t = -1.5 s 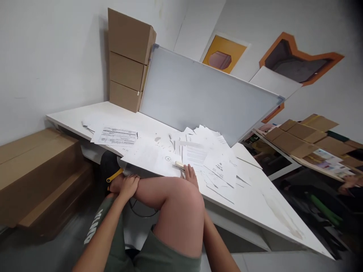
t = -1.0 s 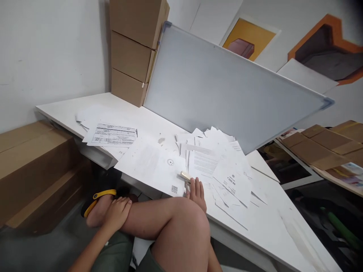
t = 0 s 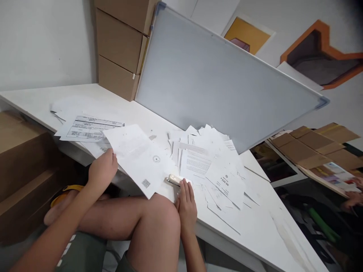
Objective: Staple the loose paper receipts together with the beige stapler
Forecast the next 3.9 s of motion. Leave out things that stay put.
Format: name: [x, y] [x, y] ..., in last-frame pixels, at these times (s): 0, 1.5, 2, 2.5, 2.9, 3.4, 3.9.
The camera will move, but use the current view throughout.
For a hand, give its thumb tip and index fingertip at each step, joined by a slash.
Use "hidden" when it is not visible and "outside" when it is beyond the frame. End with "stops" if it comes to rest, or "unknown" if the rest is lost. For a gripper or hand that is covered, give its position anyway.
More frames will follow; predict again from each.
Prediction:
beige stapler: [176, 181] [165, 182] [166, 178] [165, 177] [165, 180] hidden hidden
left hand: [116, 156]/[115, 159] [138, 183]/[145, 178] [136, 185]/[146, 179] [132, 187]/[145, 180] [130, 186]/[141, 183] stops
right hand: [180, 196]/[182, 181] [167, 190]/[163, 180] [167, 185]/[162, 174] [172, 183]/[170, 173] [170, 160]/[170, 153] [157, 154]/[162, 149] [154, 157]/[160, 152]

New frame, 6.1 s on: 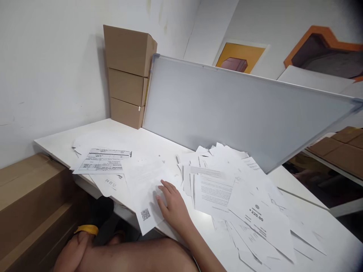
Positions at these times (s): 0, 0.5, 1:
left hand: [86, 232]/[88, 238] [96, 227]/[90, 240] [73, 242]/[75, 241]

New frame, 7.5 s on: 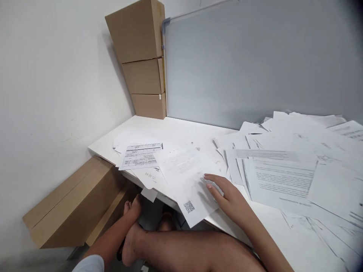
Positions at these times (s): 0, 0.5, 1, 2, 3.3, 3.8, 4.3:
white receipt with QR code and round stamp: [189, 182] [188, 182] [189, 184] [192, 186] [193, 189] [193, 191] [188, 185]
right hand: [208, 183]/[203, 178] [210, 183]/[204, 178] [209, 185]/[206, 180] [213, 196]/[214, 189] [214, 196]/[213, 189] [214, 197]/[213, 191] [211, 193]/[209, 188]

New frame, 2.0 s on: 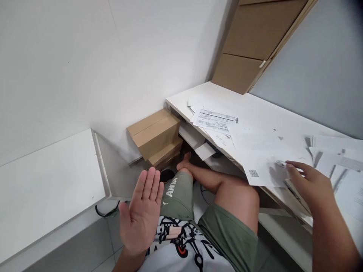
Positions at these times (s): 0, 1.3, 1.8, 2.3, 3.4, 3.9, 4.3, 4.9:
left hand: [117, 201]/[141, 174] outside/[177, 215] [184, 228]/[183, 225] [161, 194]/[159, 192] unknown

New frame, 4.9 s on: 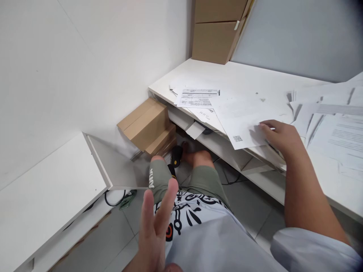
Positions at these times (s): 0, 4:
white receipt with QR code and round stamp: [239, 122] [239, 110]
left hand: outside/[151, 196] [179, 158]/[172, 153]
right hand: [262, 127]/[259, 125] [259, 113]/[255, 112]

